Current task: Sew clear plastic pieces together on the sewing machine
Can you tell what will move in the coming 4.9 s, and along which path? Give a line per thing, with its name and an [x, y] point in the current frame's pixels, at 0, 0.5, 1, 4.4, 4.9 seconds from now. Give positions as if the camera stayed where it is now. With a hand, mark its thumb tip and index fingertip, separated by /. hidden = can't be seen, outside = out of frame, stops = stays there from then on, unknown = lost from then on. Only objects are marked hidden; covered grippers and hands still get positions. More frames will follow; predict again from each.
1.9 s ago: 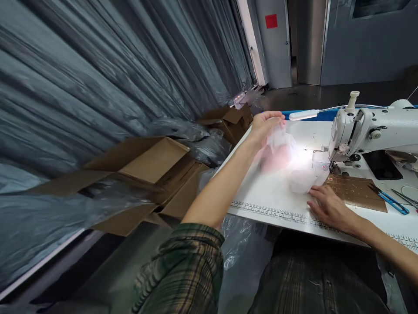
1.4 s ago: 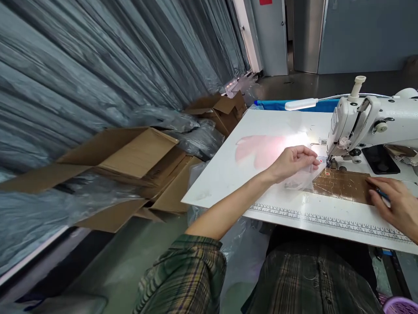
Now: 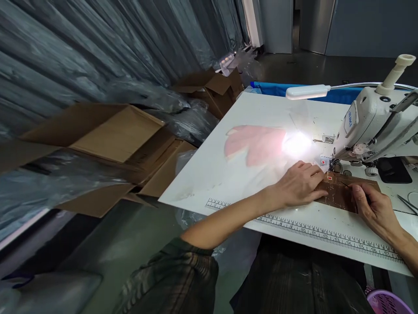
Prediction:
left hand: [326, 186]/[322, 176] [294, 178]/[299, 187] [304, 207]/[305, 201] [319, 158]/[321, 160] [319, 149]/[321, 152]
right hand: [350, 186]/[344, 191] [344, 190]/[339, 181] [340, 185]/[337, 176] unknown

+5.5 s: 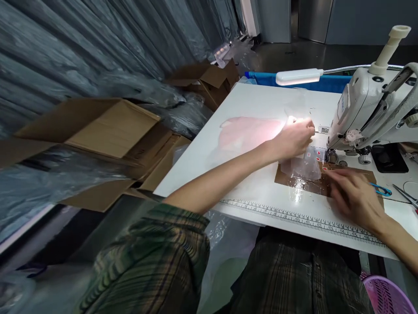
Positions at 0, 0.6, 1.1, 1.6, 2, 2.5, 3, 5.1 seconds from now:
clear plastic piece: [304, 167] [311, 159] [313, 157] [315, 156] [316, 152] [315, 142] hidden hidden
left hand: [310, 138]/[309, 141] [319, 158]/[325, 152] [319, 155]/[327, 149] [315, 161]/[318, 166] [314, 162]/[321, 164] [314, 152]/[322, 153] [242, 175]/[210, 169] [304, 202]/[310, 199]
right hand: [339, 186]/[327, 172] [329, 176]/[321, 164] [326, 171]/[324, 161] [331, 173]/[324, 164] [334, 174]/[327, 168] [336, 174]/[328, 169] [323, 187]/[313, 183] [376, 147]/[380, 145]

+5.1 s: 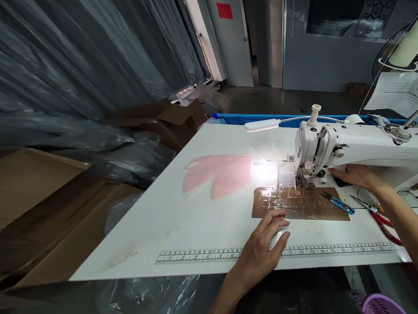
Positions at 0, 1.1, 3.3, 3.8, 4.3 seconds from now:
clear plastic piece: hidden hidden [235, 176] [279, 203] [287, 204]
left hand: [285, 232]/[290, 226] [278, 204]/[283, 198] [236, 177]/[230, 182] [268, 195]/[271, 192] [277, 192]/[273, 188]
right hand: [332, 166]/[335, 164] [335, 208]/[330, 207] unknown

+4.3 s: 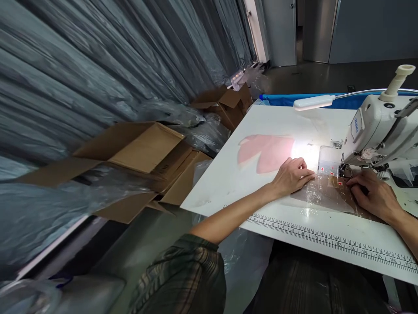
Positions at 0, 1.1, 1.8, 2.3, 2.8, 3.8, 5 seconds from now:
clear plastic piece: [325, 191] [339, 191] [345, 190] [343, 198] [343, 193] [327, 177] [328, 178]
left hand: [316, 177]/[312, 173] [330, 177]/[324, 178] [325, 161]/[319, 169] [334, 175]/[323, 182] [331, 218]/[337, 206] [320, 182]/[313, 162] [319, 180]/[313, 165]
right hand: [352, 185]/[344, 185] [345, 180]/[353, 187] [353, 176]/[358, 180] [360, 209]/[354, 206] [366, 193]/[370, 187] [343, 189]/[334, 182] [353, 186]/[338, 181]

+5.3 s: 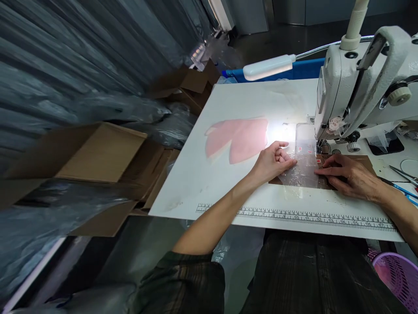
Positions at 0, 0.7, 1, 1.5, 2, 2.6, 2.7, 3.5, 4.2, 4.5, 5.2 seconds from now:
clear plastic piece: [306, 158] [308, 158] [307, 156] [308, 156] [307, 155] [308, 155] [308, 155] [307, 154] [308, 148] [308, 143] [307, 143]
left hand: [296, 161]/[290, 146] [312, 164]/[311, 167] [313, 158]/[313, 160] [311, 161]/[317, 152] [312, 161]/[317, 151] [313, 165]/[312, 165] [312, 169]/[313, 165] [312, 164]/[315, 156] [314, 155]/[311, 146] [312, 165]/[314, 165] [312, 166]/[312, 170]
right hand: [328, 175]/[314, 174] [327, 175]/[313, 175] [325, 171]/[314, 167] [326, 170]/[313, 166] [326, 169]/[313, 166] [327, 168]/[314, 165] [327, 168]/[314, 165] [326, 169]/[314, 164] [326, 168]/[315, 160] [341, 154]/[331, 153] [334, 159]/[322, 156]

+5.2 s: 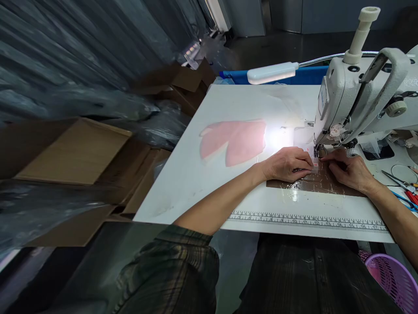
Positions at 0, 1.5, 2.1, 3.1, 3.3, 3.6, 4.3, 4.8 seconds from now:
clear plastic piece: [305, 147] [304, 139] [303, 139] [299, 132] [292, 123] [283, 105] hidden hidden
left hand: [309, 170]/[310, 174] [306, 172]/[310, 168] [307, 172]/[310, 162] [305, 151]/[310, 142] [306, 134]/[301, 126] [292, 107]/[295, 99] [266, 114]/[272, 110] [285, 114]/[286, 116]
right hand: [330, 163]/[319, 161] [322, 169]/[313, 161] [321, 169]/[315, 160] [334, 156]/[331, 156] [333, 157]/[330, 155] [333, 157]/[330, 158] [330, 161]/[327, 156] [331, 161]/[328, 155]

